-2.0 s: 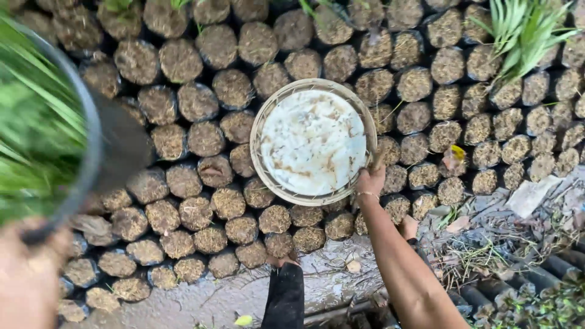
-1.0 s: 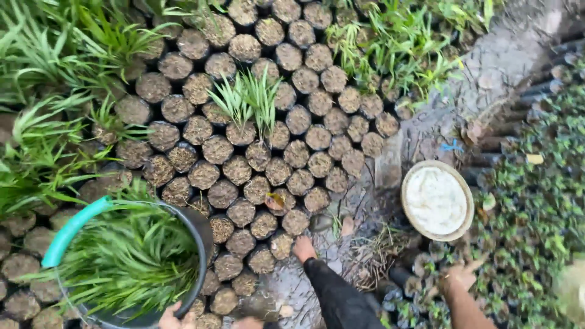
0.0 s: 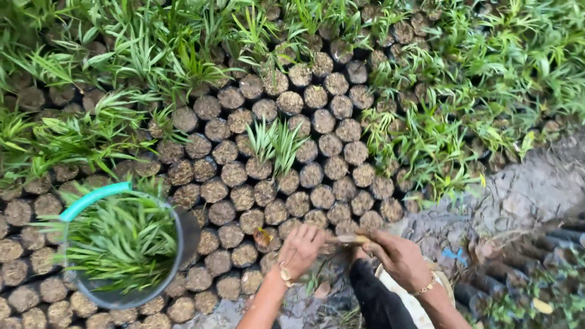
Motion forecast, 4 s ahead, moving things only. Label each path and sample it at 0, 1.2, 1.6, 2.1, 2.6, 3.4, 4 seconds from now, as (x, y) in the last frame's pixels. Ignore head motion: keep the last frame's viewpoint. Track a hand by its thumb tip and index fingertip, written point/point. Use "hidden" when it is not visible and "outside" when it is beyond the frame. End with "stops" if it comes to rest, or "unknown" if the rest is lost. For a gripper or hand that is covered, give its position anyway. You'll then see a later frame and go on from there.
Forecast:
forked wooden stick: (346, 240) (367, 43) (347, 47) (348, 47) (345, 41) (326, 38) (323, 54)
left hand: (312, 241)/(321, 235) (270, 177)/(237, 169) stops
right hand: (365, 246)/(362, 234) (335, 54)/(346, 48) (321, 63)/(331, 60) (318, 67)/(326, 57) (319, 65)/(326, 50) (301, 68)/(307, 53) (298, 73)/(303, 67)

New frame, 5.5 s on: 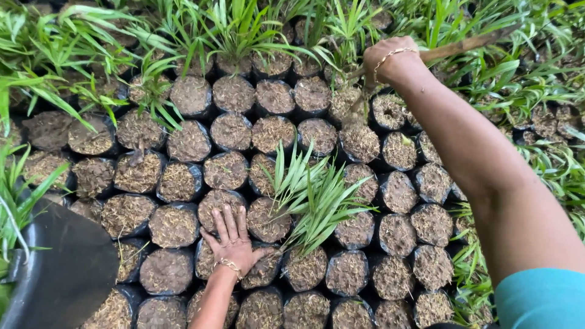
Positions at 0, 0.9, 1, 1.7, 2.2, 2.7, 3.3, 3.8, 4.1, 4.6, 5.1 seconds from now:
forked wooden stick: (430, 55) (396, 59) (401, 56) (403, 90) (405, 92) (397, 72) (419, 69) (390, 46) (363, 59) (362, 71) (342, 47)
right hand: (368, 86)/(380, 77) (359, 80)/(360, 71) (361, 79)/(361, 70) (357, 115)/(368, 110) (360, 90)/(365, 93) (357, 92)/(363, 91) (368, 99)/(376, 86) (337, 79)/(349, 68) (315, 95)/(328, 83) (318, 98)/(327, 82) (289, 82)/(300, 63)

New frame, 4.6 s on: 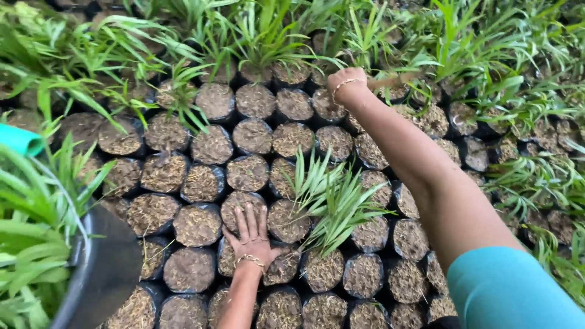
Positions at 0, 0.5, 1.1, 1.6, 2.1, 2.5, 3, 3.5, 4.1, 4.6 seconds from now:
forked wooden stick: (375, 83) (358, 61) (344, 83) (352, 51) (291, 75) (298, 74) (305, 88) (304, 116) (349, 94) (360, 105)
right hand: (334, 107)/(341, 93) (309, 92)/(319, 75) (303, 107)/(308, 100) (299, 94)/(309, 71) (247, 92)/(259, 90) (259, 89)/(264, 83) (260, 135)/(267, 111) (259, 123)/(264, 124) (301, 124)/(306, 117) (308, 135)/(314, 118)

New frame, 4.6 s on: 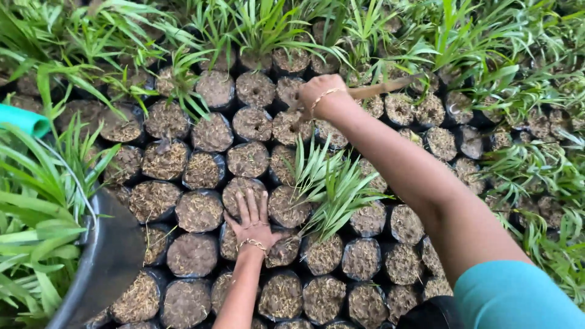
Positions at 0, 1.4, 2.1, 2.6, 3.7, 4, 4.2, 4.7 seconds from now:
forked wooden stick: (358, 92) (482, 107) (432, 134) (449, 122) (473, 150) (489, 151) (520, 142) (515, 144)
left hand: (285, 235)/(264, 194) (282, 240)/(257, 195) (279, 241)/(257, 193) (279, 243)/(257, 195) (278, 240)/(257, 193) (277, 242)/(257, 194) stops
right hand: (307, 122)/(312, 106) (392, 132)/(418, 120) (374, 137)/(383, 135) (386, 135)/(405, 128) (413, 151)/(422, 142) (422, 151)/(434, 145) (436, 148)/(453, 142) (443, 144)/(464, 141)

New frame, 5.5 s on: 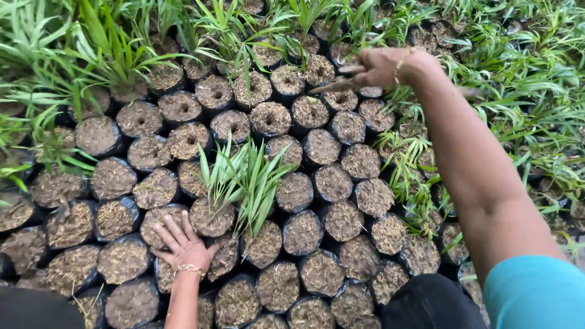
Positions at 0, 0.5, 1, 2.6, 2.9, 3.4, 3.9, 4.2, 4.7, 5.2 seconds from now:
forked wooden stick: (393, 82) (270, 215) (273, 249) (342, 239) stops
palm seedling with fanned leaves: (221, 174) (221, 174) (221, 174) (221, 174) (221, 174) (221, 174) (224, 176) (224, 175) (204, 172) (280, 210)
green palm seedling: (261, 183) (261, 183) (261, 183) (256, 178) (291, 226) (390, 43) (348, 42) (351, 41) (339, 37) (339, 37)
left hand: (224, 248)/(180, 215) (221, 225)/(237, 212) (254, 250)/(259, 259) outside (189, 300)/(186, 288) (216, 219)/(201, 202) (216, 223)/(204, 203) (216, 219)/(204, 208) (198, 215)/(201, 214) (256, 228)/(254, 220)
right hand: (353, 90)/(359, 87) (293, 252)/(278, 242) (288, 285)/(278, 273) (252, 234)/(255, 232) (296, 178)/(292, 181) (345, 66)/(336, 63) (323, 69)/(321, 55) (323, 74)/(324, 65) (308, 65)/(304, 58) (274, 222)/(270, 220)

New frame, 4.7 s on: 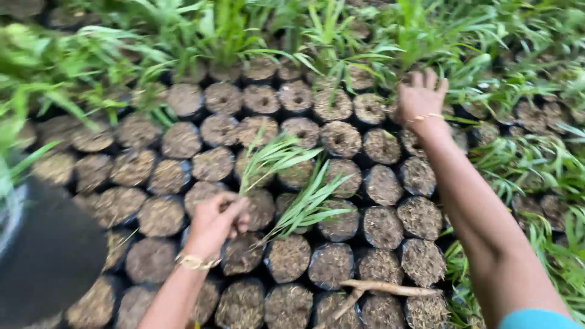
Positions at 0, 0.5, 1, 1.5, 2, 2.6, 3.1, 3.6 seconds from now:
palm seedling with fanned leaves: (270, 163) (337, 231) (445, 93) (430, 92) (415, 103) (402, 94) stops
green palm seedling: (306, 206) (306, 206) (306, 206) (306, 206) (312, 203) (316, 203) (402, 102) (391, 94)
left hand: (245, 202)/(247, 203) (295, 238)/(297, 230) (272, 243)/(272, 221) (272, 246)/(276, 225) (286, 240)/(279, 220) (263, 224)/(267, 217) (264, 225)/(271, 219) (259, 226)/(273, 211)
right hand: (402, 99)/(400, 91) (321, 240)/(316, 237) (389, 96)/(386, 104) (376, 111)/(370, 89) (366, 112)/(371, 115) (276, 235)/(271, 233) (348, 100)/(340, 103) (331, 105)/(342, 107)

